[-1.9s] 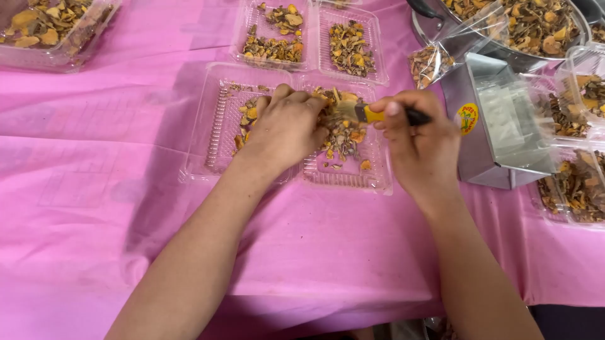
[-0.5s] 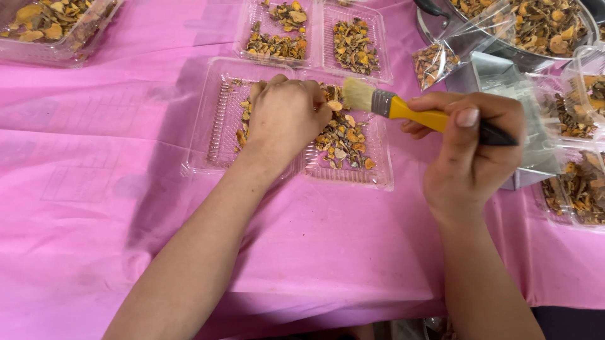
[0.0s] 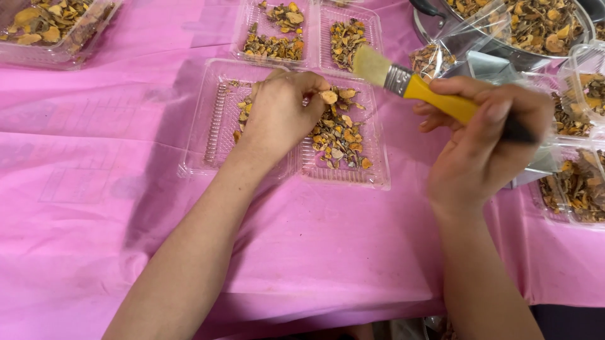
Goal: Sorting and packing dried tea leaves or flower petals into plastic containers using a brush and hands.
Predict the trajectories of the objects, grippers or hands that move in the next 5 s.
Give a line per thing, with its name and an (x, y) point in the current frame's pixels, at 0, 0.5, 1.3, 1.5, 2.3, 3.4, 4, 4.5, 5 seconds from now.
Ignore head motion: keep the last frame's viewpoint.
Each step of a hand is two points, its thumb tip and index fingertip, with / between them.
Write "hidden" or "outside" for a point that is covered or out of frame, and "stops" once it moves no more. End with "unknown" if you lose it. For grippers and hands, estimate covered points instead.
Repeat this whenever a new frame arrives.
yellow and black paintbrush: (433, 94) (387, 121) (397, 114) (395, 107) (399, 108) (434, 99) (435, 101) (433, 103) (432, 106)
round orange dried slice: (328, 96) (322, 97) (324, 84) (319, 82) hidden hidden hidden hidden hidden
left hand: (317, 98)/(329, 92) (309, 98)/(320, 91) (329, 87)/(330, 107) (322, 81)/(334, 80) (297, 110)/(306, 118) (348, 114)/(343, 121) (333, 111)/(341, 119) (345, 125)/(332, 124) (333, 116)/(337, 118)
right hand: (498, 102)/(490, 93) (418, 145)/(416, 129) (433, 114)/(428, 111) (441, 143)/(439, 125) (423, 114)/(420, 103) (458, 92)/(447, 88) (461, 90)/(446, 91) (455, 90)/(444, 93) (454, 91)/(446, 93)

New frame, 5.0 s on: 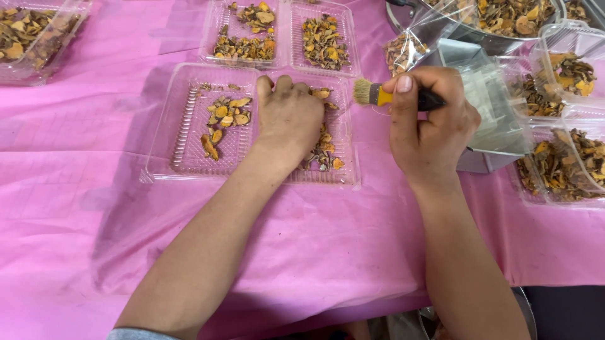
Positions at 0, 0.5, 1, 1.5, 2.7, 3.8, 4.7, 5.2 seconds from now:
yellow and black paintbrush: (391, 95) (385, 99) (382, 101) (370, 106) (353, 85) (350, 89) (341, 98) (341, 98)
left hand: (307, 113)/(313, 114) (300, 109)/(309, 115) (292, 40)/(294, 51) (280, 100)/(281, 89) (288, 87)/(289, 102) (280, 88)/(275, 100) (284, 85)/(293, 90) (283, 85)/(290, 96)
right hand: (409, 79)/(405, 82) (400, 81)/(401, 85) (397, 86)/(392, 90) (381, 89)/(382, 97) (379, 114)/(394, 91) (383, 122)/(392, 99) (370, 122)/(383, 103) (371, 127)/(380, 101)

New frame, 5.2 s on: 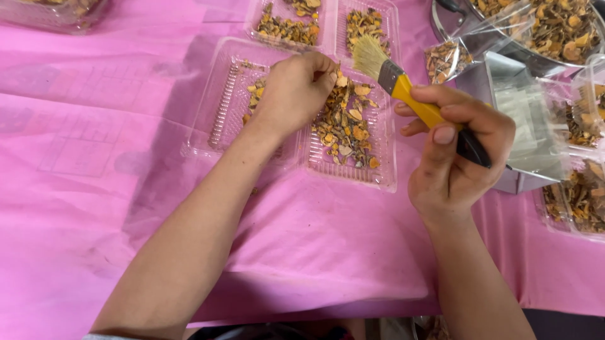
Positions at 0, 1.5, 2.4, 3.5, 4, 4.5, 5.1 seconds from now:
yellow and black paintbrush: (415, 99) (410, 105) (403, 116) (410, 103) (404, 105) (398, 110) (404, 106)
left hand: (327, 76)/(333, 89) (328, 78)/(328, 87) (323, 72)/(314, 87) (327, 72)/(327, 83) (327, 72)/(326, 84) (321, 70)/(326, 84) (236, 76)/(248, 66)
right hand: (447, 133)/(454, 108) (440, 135)/(448, 117) (434, 140)/(437, 125) (441, 138)/(448, 118) (434, 141)/(442, 120) (428, 132)/(431, 119) (431, 134)/(437, 118)

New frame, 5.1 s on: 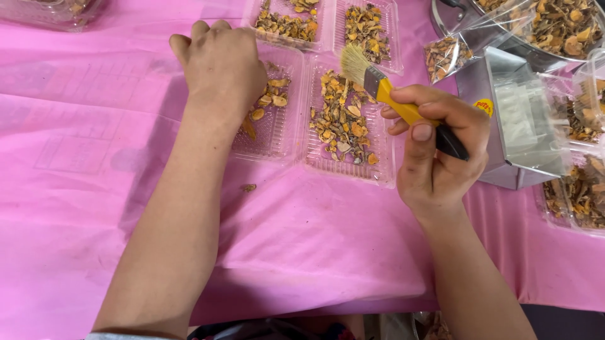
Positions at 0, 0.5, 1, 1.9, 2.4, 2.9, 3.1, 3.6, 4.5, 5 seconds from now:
yellow and black paintbrush: (398, 100) (397, 100) (400, 100) (404, 99) (406, 97) (417, 87) (428, 82) (431, 82) (431, 79) (428, 74)
left hand: (231, 72)/(243, 62) (330, 137)/(315, 132) (322, 104)/(320, 114) (321, 84)/(340, 79) (322, 76)/(334, 81) (338, 88)/(348, 61) (396, 125)/(421, 117) (393, 149)/(422, 133) (396, 177)/(440, 149) (437, 77)/(345, 113)
right hand: (426, 128)/(432, 112) (427, 128)/(433, 111) (430, 129)/(438, 110) (433, 127)/(441, 111) (436, 127)/(445, 111) (447, 120)/(455, 99) (458, 107)/(458, 81) (456, 107)/(465, 88) (458, 106)/(462, 94) (449, 98)/(452, 87)

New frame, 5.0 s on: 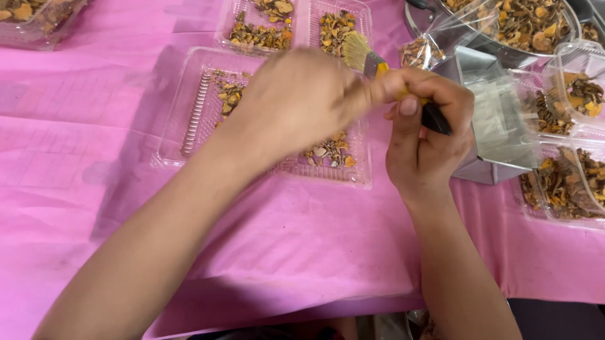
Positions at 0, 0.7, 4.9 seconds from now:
yellow and black paintbrush: (393, 80) (386, 88) (408, 80)
left hand: (401, 82)/(319, 120) (338, 87)/(339, 56) (528, 184)/(571, 137)
right hand: (413, 102)/(418, 91) (406, 103)/(412, 93) (427, 87)/(427, 79)

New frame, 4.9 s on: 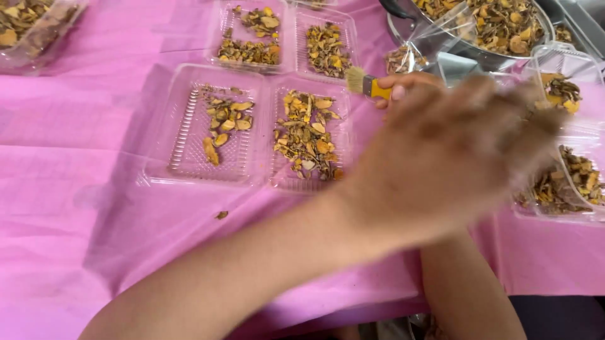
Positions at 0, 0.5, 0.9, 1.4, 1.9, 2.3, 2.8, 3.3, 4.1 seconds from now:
yellow and black paintbrush: (388, 90) (382, 91) (386, 71) (369, 81) (345, 109) (344, 132) (363, 117) (348, 115) (348, 109)
small orange dried slice: hidden hidden hidden hidden (300, 107) (299, 92) (298, 94) hidden hidden
left hand: (507, 191)/(545, 143) (362, 100)/(363, 67) (330, 107)/(311, 109) (298, 131)/(273, 128) (291, 107)/(299, 116) (296, 94)/(302, 101) (292, 93)/(292, 104) (210, 97)/(233, 100) (284, 108)/(286, 120)
right hand: (407, 96)/(406, 88) (399, 98)/(393, 87) (371, 111)/(381, 95) (352, 115)/(357, 104) (357, 138)/(353, 124) (368, 131)/(353, 127) (407, 137)/(397, 125) (369, 124)/(368, 122) (375, 139)/(378, 125)

